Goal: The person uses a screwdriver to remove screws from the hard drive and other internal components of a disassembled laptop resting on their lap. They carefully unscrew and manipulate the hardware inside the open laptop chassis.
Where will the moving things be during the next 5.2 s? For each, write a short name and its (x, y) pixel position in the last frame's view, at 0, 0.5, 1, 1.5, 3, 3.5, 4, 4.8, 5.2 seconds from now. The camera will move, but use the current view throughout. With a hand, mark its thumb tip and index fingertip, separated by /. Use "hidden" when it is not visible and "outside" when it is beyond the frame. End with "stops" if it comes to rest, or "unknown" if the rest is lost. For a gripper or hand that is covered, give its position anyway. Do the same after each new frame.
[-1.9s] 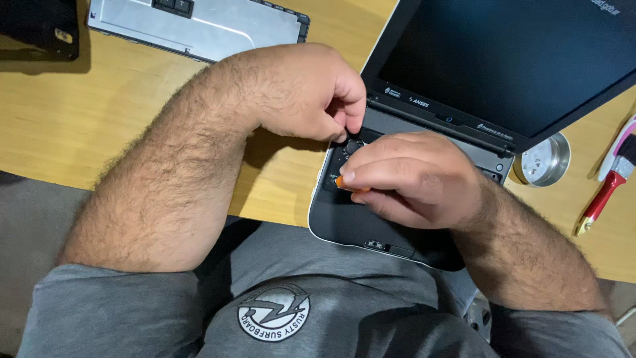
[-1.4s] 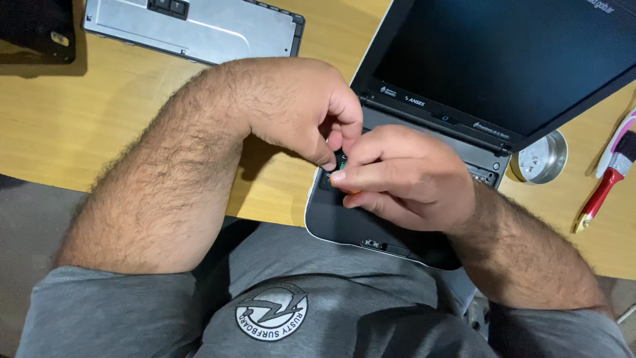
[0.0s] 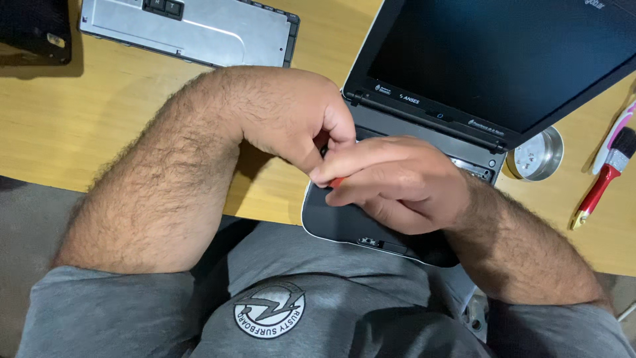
left hand: (322, 178)/(325, 173) (328, 197)/(332, 170) (323, 138)/(337, 154) (325, 103)/(332, 110) (327, 111)/(334, 116) stops
right hand: (358, 194)/(332, 200) (360, 180)/(338, 182) (353, 191)/(338, 189) (342, 203)/(342, 181) (360, 179)/(334, 177) (360, 179)/(333, 177) (362, 176)/(333, 178) (344, 194)/(338, 186) (343, 203)/(334, 196)

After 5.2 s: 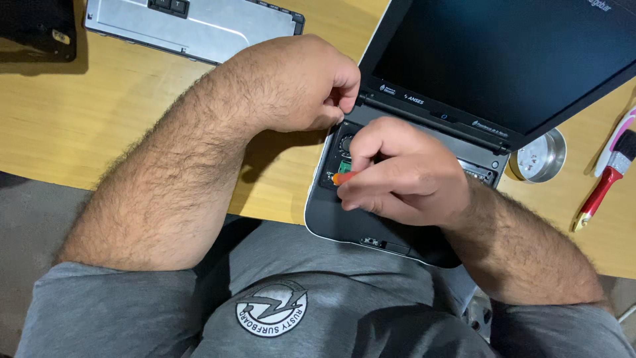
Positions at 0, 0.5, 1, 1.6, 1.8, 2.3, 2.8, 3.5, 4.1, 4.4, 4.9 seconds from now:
red and orange screwdriver: (345, 179) (344, 182) (341, 180) (348, 182) (340, 179) (342, 179) (349, 178) (370, 167) (402, 130) (372, 75) (359, 51)
tiny silver screw: hidden hidden hidden hidden hidden hidden hidden hidden hidden (407, 139) (417, 118)
left hand: (330, 112)/(336, 117) (330, 111)/(335, 117) (331, 113)/(337, 117) (330, 112)/(336, 117) (330, 108)/(338, 116) (333, 111)/(338, 118) (333, 111)/(338, 117) (344, 111)/(345, 119) (381, 156)/(378, 143) (393, 109)/(395, 88) (384, 85)/(386, 56)
right hand: (348, 202)/(339, 194) (347, 206)/(342, 204) (346, 199)/(339, 186) (351, 191)/(340, 176) (365, 178)/(337, 178) (370, 175)/(338, 172) (354, 185)/(338, 167) (385, 172)/(375, 150) (402, 138)/(413, 96) (445, 143)/(445, 84) (403, 131)/(413, 109)

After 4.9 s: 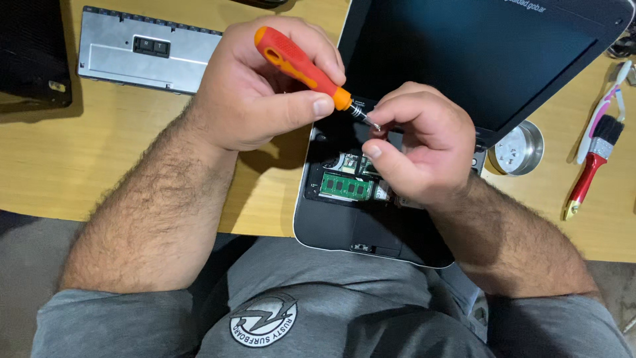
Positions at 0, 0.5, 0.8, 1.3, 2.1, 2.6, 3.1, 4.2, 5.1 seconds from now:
red and orange screwdriver: (310, 76) (306, 67) (310, 74) (322, 90) (432, 177) (446, 166) (432, 165) (404, 165) (403, 160)
left hand: (337, 102)/(336, 76) (329, 93)/(329, 73) (333, 99)/(333, 79) (339, 114)/(340, 96) (384, 190)/(394, 151) (335, 64)/(319, 33) (342, 75)/(333, 75) (346, 150)/(357, 145) (347, 150)/(356, 144)
right hand: (366, 141)/(373, 120) (495, 114)/(499, 104) (576, 132)/(581, 137) (543, 144)/(539, 148) (421, 208)/(428, 169) (440, 178)/(450, 154) (427, 174)/(438, 154) (407, 188)/(414, 163) (424, 164)/(396, 165)

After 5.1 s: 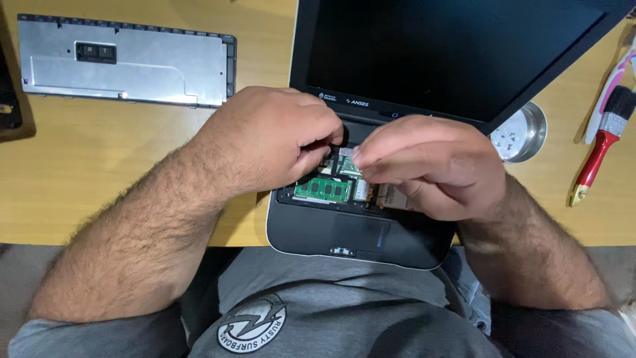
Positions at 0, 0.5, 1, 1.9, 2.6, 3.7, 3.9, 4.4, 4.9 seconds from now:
left hand: (323, 151)/(332, 143) (327, 155)/(335, 145) (336, 156)/(344, 148) (371, 174)/(365, 147) (363, 169)/(367, 143) (330, 125)/(345, 111) (329, 132)/(347, 121) (331, 132)/(347, 124) (331, 134)/(344, 126)
right hand: (397, 172)/(367, 173) (383, 186)/(373, 167) (380, 190)/(376, 169) (376, 185)/(377, 179) (378, 181)/(374, 175) (378, 180)/(374, 174) (400, 164)/(371, 158) (378, 191)/(372, 168) (369, 192)/(372, 169)

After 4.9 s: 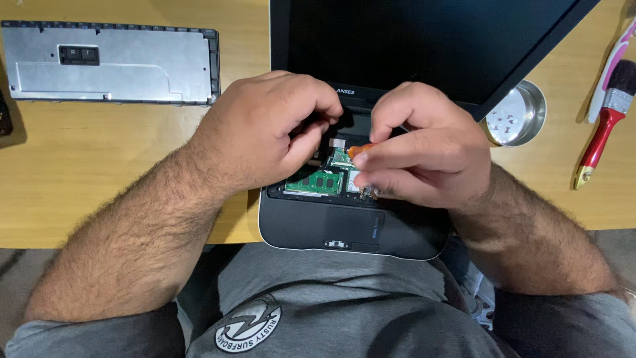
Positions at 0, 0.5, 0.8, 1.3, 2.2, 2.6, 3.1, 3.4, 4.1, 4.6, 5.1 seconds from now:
red and orange screwdriver: (360, 151) (356, 150) (352, 152) (351, 151) (362, 153) (320, 117) (291, 111) (294, 114) (288, 112) (293, 121) (346, 172)
left hand: (317, 126)/(329, 117) (317, 126)/(331, 117) (318, 128)/(330, 117) (319, 126)/(331, 117) (362, 166)/(354, 147) (348, 152)/(348, 123) (330, 146)/(336, 113) (335, 145)/(337, 115) (333, 140)/(336, 115) (336, 147)/(338, 124) (364, 178)/(365, 160)
right hand: (355, 183)/(356, 159) (358, 165)/(358, 150) (371, 172)/(353, 153) (356, 171)/(350, 151) (367, 171)/(371, 151) (395, 175)/(386, 100) (350, 165)/(357, 117) (365, 159)/(372, 124) (395, 147)/(397, 133) (553, 118)/(557, 108) (452, 180)/(456, 137)

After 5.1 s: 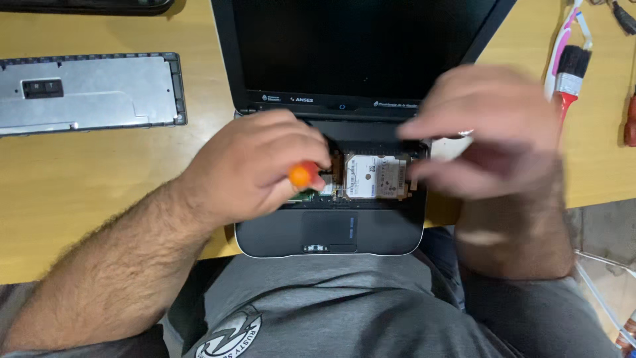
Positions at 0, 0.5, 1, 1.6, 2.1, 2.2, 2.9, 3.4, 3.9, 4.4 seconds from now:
red and orange screwdriver: (308, 177) (414, 160) (393, 172) (359, 197) (354, 202) (353, 205) (340, 197) (334, 203) (339, 200) hidden
left hand: (326, 181)/(325, 163) (312, 157)/(318, 140) (286, 145)/(299, 148) (293, 162)/(302, 158) (296, 170)/(299, 158) (294, 168)/(299, 158) (299, 164)/(302, 157) (300, 165)/(299, 160) (342, 201)/(339, 199) (334, 192)/(336, 201)
right hand: (406, 174)/(402, 133) (409, 184)/(391, 150) (382, 190)/(365, 167) (344, 215)/(338, 199) (345, 217)/(327, 202) (344, 223)/(320, 201) (352, 226)/(352, 205) (358, 204)/(341, 214) (363, 197)/(344, 220) (353, 210)/(343, 213)

